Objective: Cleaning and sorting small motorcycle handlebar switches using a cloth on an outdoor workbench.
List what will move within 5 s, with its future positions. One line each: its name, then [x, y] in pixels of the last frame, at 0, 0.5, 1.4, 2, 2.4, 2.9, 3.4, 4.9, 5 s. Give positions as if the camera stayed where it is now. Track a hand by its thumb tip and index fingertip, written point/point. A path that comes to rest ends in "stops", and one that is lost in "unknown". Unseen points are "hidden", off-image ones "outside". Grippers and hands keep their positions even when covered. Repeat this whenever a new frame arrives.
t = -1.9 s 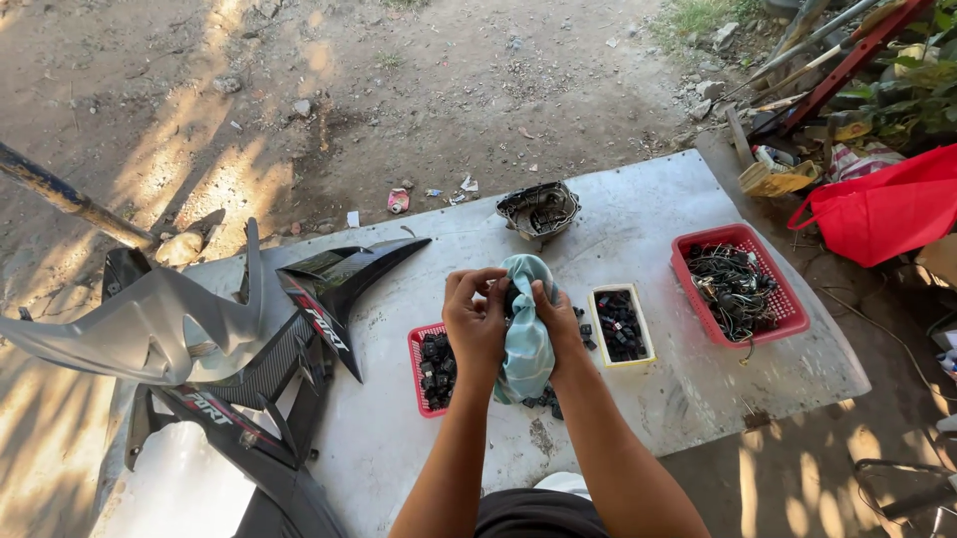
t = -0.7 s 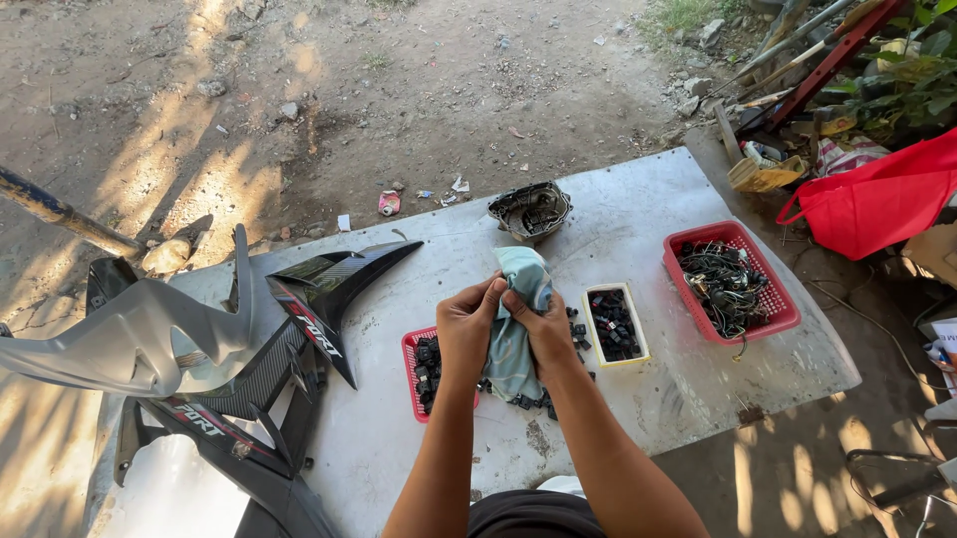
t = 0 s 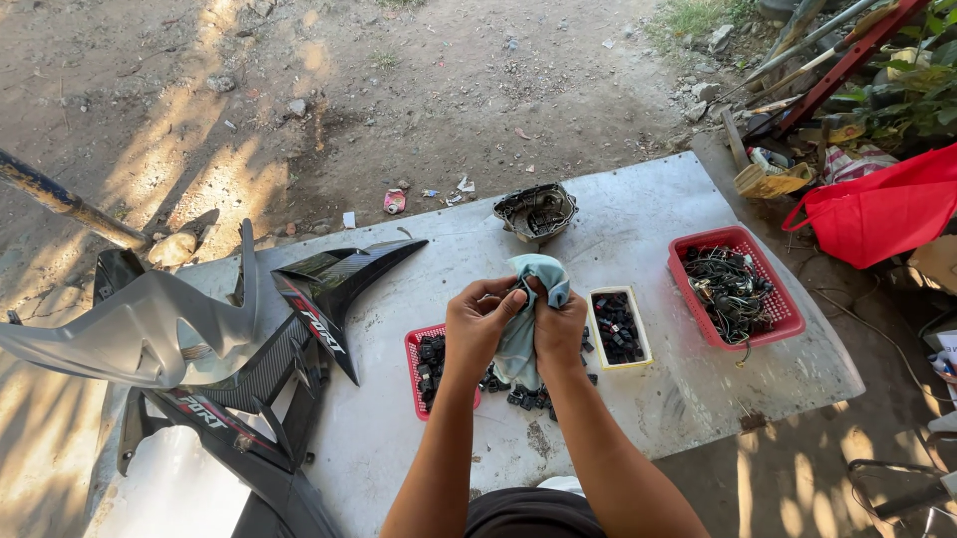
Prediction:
light blue cloth: [525, 318] [517, 320] [509, 330] [518, 327] [511, 321] [517, 328] [507, 334] [459, 369] [462, 374]
small black handlebar switch: [519, 287] [507, 296] [501, 293] [509, 295] [505, 302] [500, 310] [492, 315] [452, 336] [456, 339]
left hand: [527, 292]/[515, 280] [514, 295]/[504, 284] [514, 298]/[500, 287] [513, 296]/[504, 286] [491, 286]/[491, 280] [489, 297]/[496, 285] [480, 308]/[482, 290] [441, 335]/[443, 320] [445, 338]/[447, 323]
right hand: [527, 281]/[525, 289] [510, 277]/[499, 290] [514, 284]/[508, 306] [513, 282]/[513, 291] [506, 305]/[513, 269] [521, 291]/[514, 282] [500, 304]/[496, 292] [460, 329]/[472, 327] [453, 330]/[464, 327]

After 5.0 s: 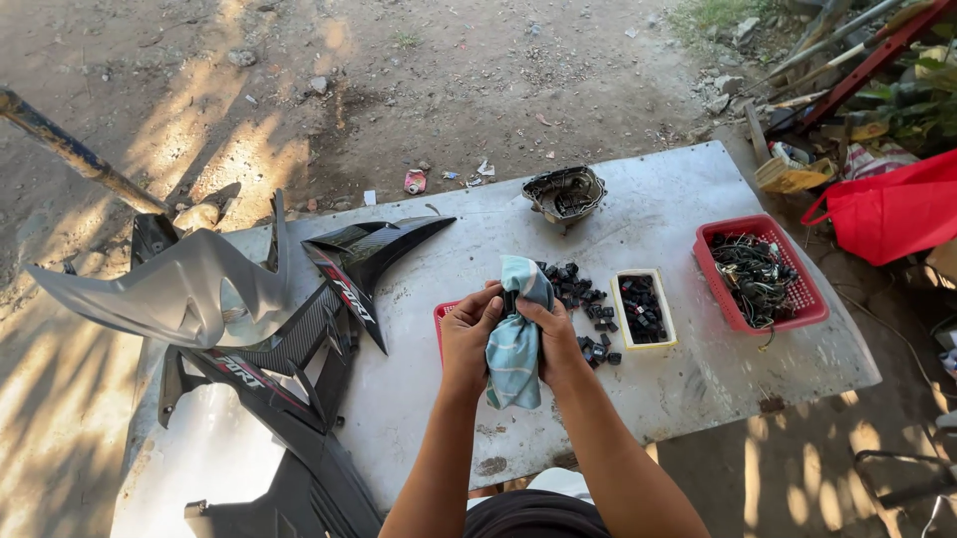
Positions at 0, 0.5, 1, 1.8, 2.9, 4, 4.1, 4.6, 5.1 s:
light blue cloth: [516, 333] [568, 348] [599, 370] [583, 373] [568, 375] [562, 368] [561, 367] [527, 356] [506, 337]
small black handlebar switch: [507, 302] [549, 317] [577, 338] [559, 343] [549, 341] [558, 340] [537, 340] [524, 325] [522, 318]
left hand: [497, 300]/[497, 287] [544, 318]/[545, 302] [578, 348]/[564, 331] [564, 354]/[549, 337] [560, 345]/[537, 338] [572, 352]/[549, 335] [553, 347]/[533, 328] [519, 322]/[514, 316] [494, 306]/[494, 319]
right hand: [508, 291]/[517, 289] [555, 306]/[555, 303] [582, 322]/[579, 322] [570, 330]/[557, 323] [570, 331]/[556, 319] [568, 326]/[559, 315] [566, 327]/[557, 317] [536, 321]/[527, 305] [502, 323]/[494, 300]

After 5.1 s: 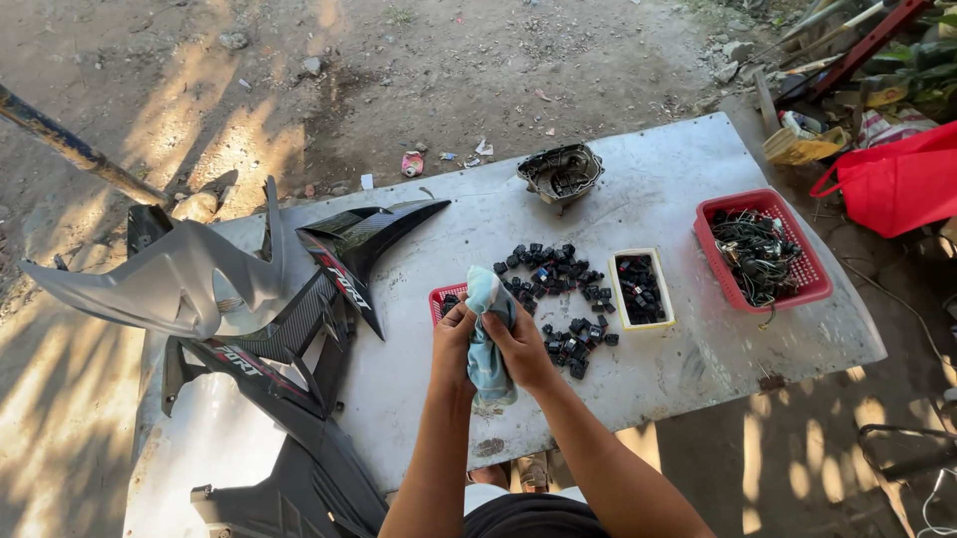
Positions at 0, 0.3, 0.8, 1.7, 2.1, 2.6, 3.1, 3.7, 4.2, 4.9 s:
light blue cloth: [487, 332] [487, 329] [512, 327] [581, 297] [583, 305] [555, 298] [540, 288] [532, 289] [549, 287] [554, 286]
small black handlebar switch: [503, 312] [502, 308] [501, 300] [562, 270] [549, 277] [526, 271] [532, 262] [530, 262] [539, 261] [539, 260]
left hand: [477, 300]/[477, 313] [485, 300]/[480, 309] [508, 305]/[491, 303] [554, 271]/[552, 257] [564, 276]/[536, 262] [543, 272]/[520, 257] [532, 264]/[522, 253] [529, 265]/[522, 252] [532, 264]/[526, 253] [541, 264]/[541, 244]
right hand: [483, 318]/[477, 295] [490, 288]/[480, 309] [518, 273]/[512, 300] [615, 257]/[596, 248] [582, 265]/[565, 275] [566, 239]/[559, 270] [555, 247]/[542, 244] [538, 267]/[535, 258] [576, 234]/[550, 243] [556, 237]/[539, 243]

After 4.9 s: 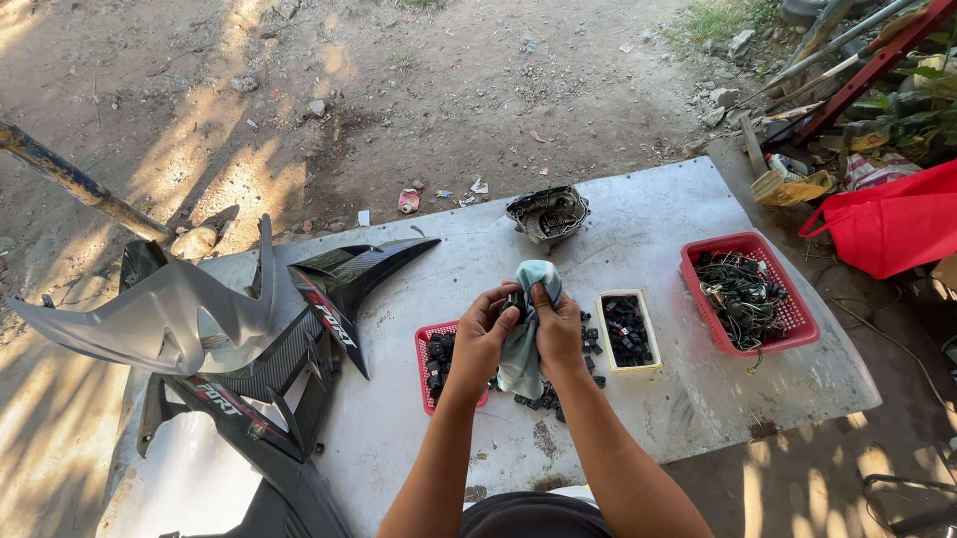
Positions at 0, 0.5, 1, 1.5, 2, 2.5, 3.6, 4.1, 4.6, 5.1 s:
light blue cloth: [526, 329] [519, 311] [518, 312] [524, 328] [517, 327] [516, 317] [524, 330] [527, 340] [560, 333] [573, 336]
small black handlebar switch: [513, 302] [508, 303] [510, 302] [516, 303] [504, 308] [504, 302] [507, 303] [517, 315] [548, 304] [561, 318]
left hand: [514, 306]/[515, 286] [500, 296]/[517, 286] [523, 309]/[520, 288] [524, 308]/[518, 288] [498, 303]/[509, 289] [502, 303]/[513, 290] [511, 313]/[505, 290] [530, 326]/[528, 296] [542, 299]/[545, 286] [559, 309]/[564, 299]
right hand: [530, 279]/[513, 285] [530, 300]/[522, 288] [525, 294]/[514, 297] [528, 285]/[518, 283] [511, 298]/[507, 283] [511, 299]/[503, 280] [536, 275]/[527, 278] [534, 292]/[525, 305] [576, 291]/[560, 301] [562, 331]/[560, 300]

